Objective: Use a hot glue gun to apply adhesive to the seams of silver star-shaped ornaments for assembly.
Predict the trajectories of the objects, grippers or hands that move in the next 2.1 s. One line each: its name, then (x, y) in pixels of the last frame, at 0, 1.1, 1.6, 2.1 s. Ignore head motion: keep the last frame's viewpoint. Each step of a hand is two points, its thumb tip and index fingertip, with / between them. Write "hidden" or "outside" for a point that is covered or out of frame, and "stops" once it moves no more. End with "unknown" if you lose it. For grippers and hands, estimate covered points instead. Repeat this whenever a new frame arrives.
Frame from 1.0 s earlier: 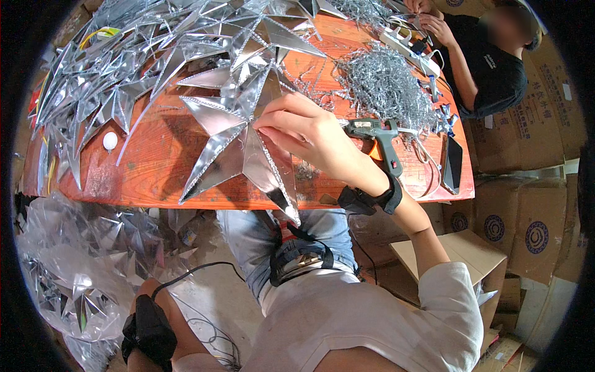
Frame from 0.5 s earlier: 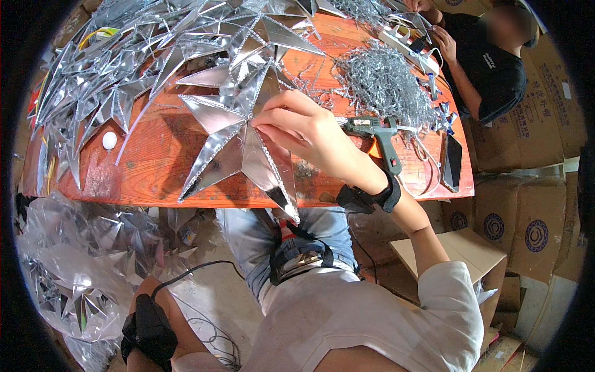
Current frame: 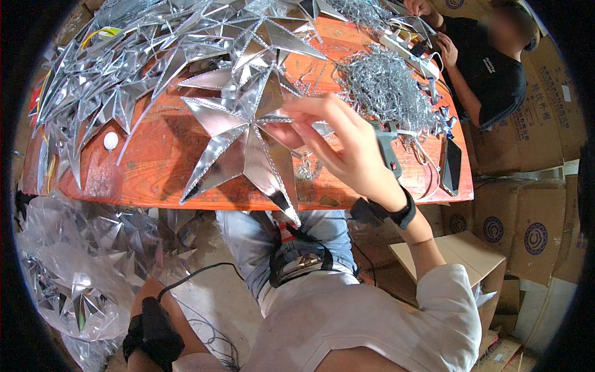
right hand: (297, 131)/(296, 114) (435, 131)/(428, 138) (418, 139)/(417, 132) (397, 151)/(401, 150)

